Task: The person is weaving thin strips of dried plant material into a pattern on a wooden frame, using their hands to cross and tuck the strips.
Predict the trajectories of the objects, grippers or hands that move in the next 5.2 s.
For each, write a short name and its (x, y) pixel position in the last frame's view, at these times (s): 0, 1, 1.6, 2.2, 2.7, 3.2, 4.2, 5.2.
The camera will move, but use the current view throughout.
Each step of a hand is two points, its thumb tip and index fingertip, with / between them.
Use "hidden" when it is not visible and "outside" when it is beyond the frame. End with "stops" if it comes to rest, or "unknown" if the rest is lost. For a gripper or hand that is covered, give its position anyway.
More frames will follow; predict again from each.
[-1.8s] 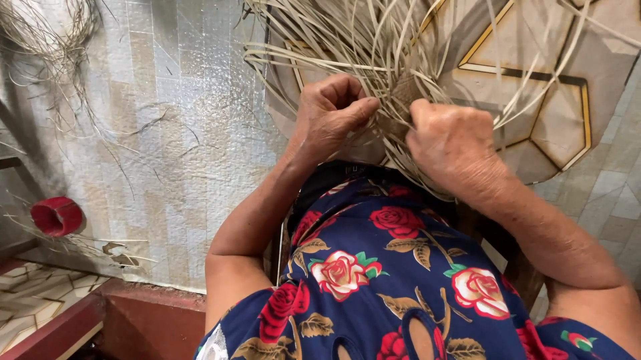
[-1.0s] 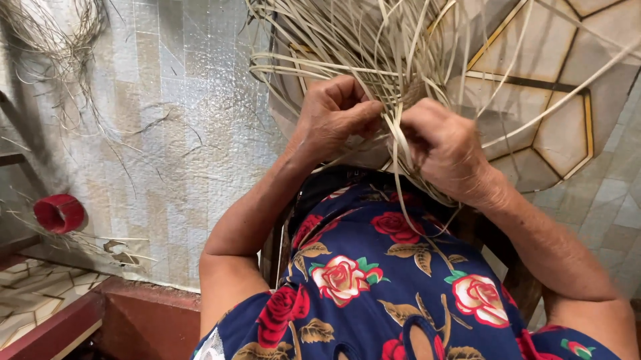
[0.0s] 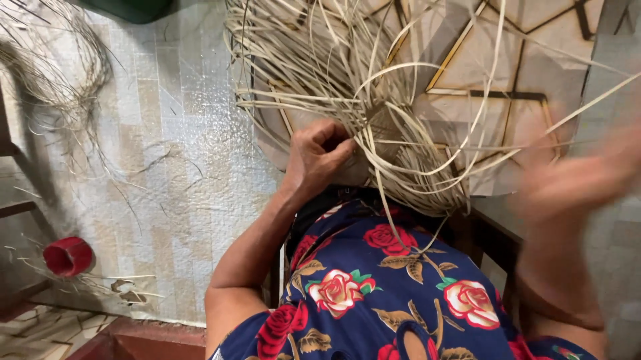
woven straw piece with long loose strips: (384, 128) (379, 135) (380, 141) (380, 141) (388, 141) (374, 134) (369, 132) (415, 104)
left hand: (352, 144)/(346, 146) (360, 124)/(362, 118) (365, 139)/(372, 129) (371, 129)/(369, 135) (376, 121)/(368, 128) (369, 149)/(345, 127) (361, 206)/(349, 213) (350, 21)/(349, 31)

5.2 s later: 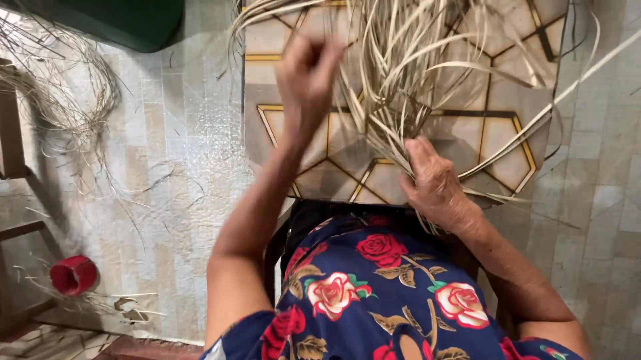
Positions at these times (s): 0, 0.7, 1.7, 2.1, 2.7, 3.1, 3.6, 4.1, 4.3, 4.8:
woven straw piece with long loose strips: (403, 112) (405, 107) (400, 111) (399, 114) (386, 108) (382, 109) (387, 107) (385, 107) (385, 108) (387, 120)
left hand: (338, 36)/(337, 46) (396, 109)/(388, 115) (379, 102)/(361, 100) (375, 104)/(368, 127) (386, 115)/(371, 110) (387, 113)/(376, 109) (383, 109)/(368, 117) (365, 104)/(364, 101) (252, 75)/(210, 50) (358, 122)/(353, 123)
right hand: (406, 171)/(403, 142) (387, 160)/(402, 116) (407, 131)/(429, 115) (408, 121)/(424, 116) (384, 126)/(376, 111) (386, 111)/(377, 102) (385, 112)/(392, 106) (377, 114)/(378, 114) (387, 124)/(386, 109) (374, 156)/(372, 151)

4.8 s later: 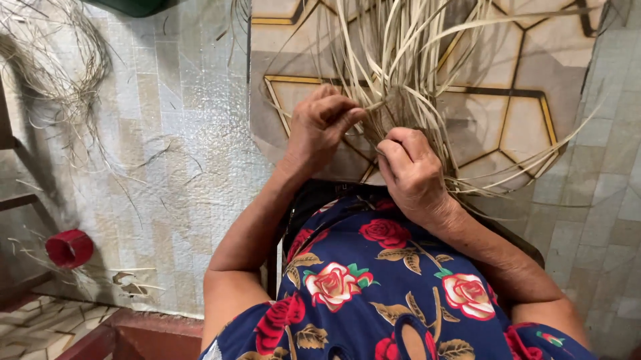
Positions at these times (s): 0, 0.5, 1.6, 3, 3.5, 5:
woven straw piece with long loose strips: (396, 110) (381, 104) (404, 106) (405, 108) (406, 115) (410, 115)
left hand: (364, 112)/(359, 113) (367, 121)/(367, 118) (369, 121)/(369, 125) (386, 121)/(390, 119) (385, 125)/(385, 118) (393, 130)/(384, 130)
right hand: (380, 148)/(379, 144) (377, 109)/(369, 103) (366, 155)/(371, 153) (397, 140)/(400, 135) (415, 118)/(401, 99) (420, 122)/(405, 106)

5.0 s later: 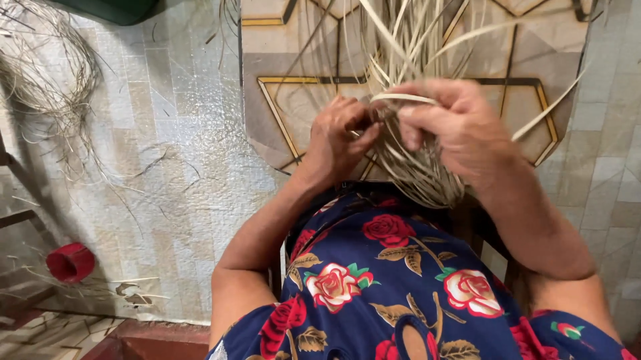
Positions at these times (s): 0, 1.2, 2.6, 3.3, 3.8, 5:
left hand: (381, 124)/(373, 125) (382, 117)/(377, 122) (383, 115)/(371, 124) (386, 118)/(380, 118) (385, 113)/(375, 121) (384, 109)/(372, 120)
right hand: (405, 115)/(389, 100) (396, 140)/(395, 136) (386, 163)/(390, 159) (398, 134)/(403, 133) (408, 129)/(399, 125) (472, 194)/(491, 159)

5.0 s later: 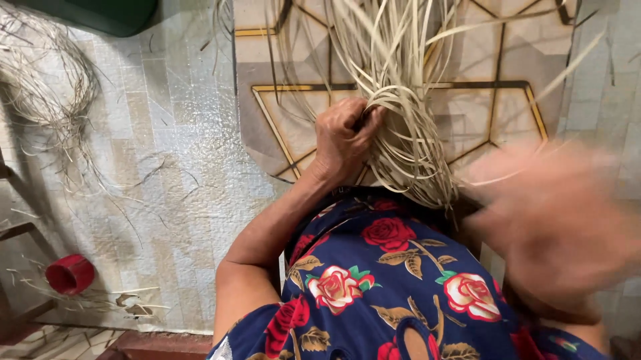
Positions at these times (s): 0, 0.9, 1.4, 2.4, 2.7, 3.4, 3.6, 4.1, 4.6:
woven straw piece with long loose strips: (401, 115) (391, 123) (391, 122) (388, 116) (386, 118) (401, 113) (402, 110) (374, 104) (370, 106)
left hand: (382, 109)/(369, 120) (286, 3)/outside unknown
right hand: (468, 195)/(487, 159) (403, 175)/(402, 179) (391, 165)/(399, 162) (397, 120)/(391, 116) (398, 113)/(380, 108) (441, 138)/(436, 124) (403, 161)/(401, 154) (411, 118)/(410, 74) (405, 115)/(396, 91)

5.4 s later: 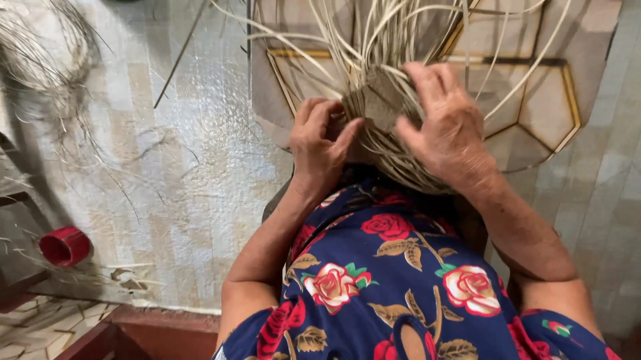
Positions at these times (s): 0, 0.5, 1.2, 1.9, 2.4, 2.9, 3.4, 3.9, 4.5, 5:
woven straw piece with long loose strips: (381, 98) (411, 104) (407, 82) (408, 94) (418, 92) (402, 100) (403, 101) (402, 101) (404, 97) (412, 97)
left hand: (362, 123)/(343, 107) (355, 120)/(347, 113) (411, 89)/(402, 82) (390, 104)/(391, 86) (366, 102)/(356, 85) (370, 115)/(366, 113) (375, 114)/(377, 116) (377, 118)/(376, 116) (381, 110)/(377, 115) (387, 111)/(380, 120)
right hand: (404, 118)/(409, 65) (443, 108)/(446, 91) (410, 93)/(405, 69) (404, 96)/(399, 92) (384, 140)/(397, 128) (384, 143)/(387, 142) (390, 139)/(389, 142) (405, 120)/(391, 94) (394, 147)/(402, 146) (390, 136)/(405, 138)

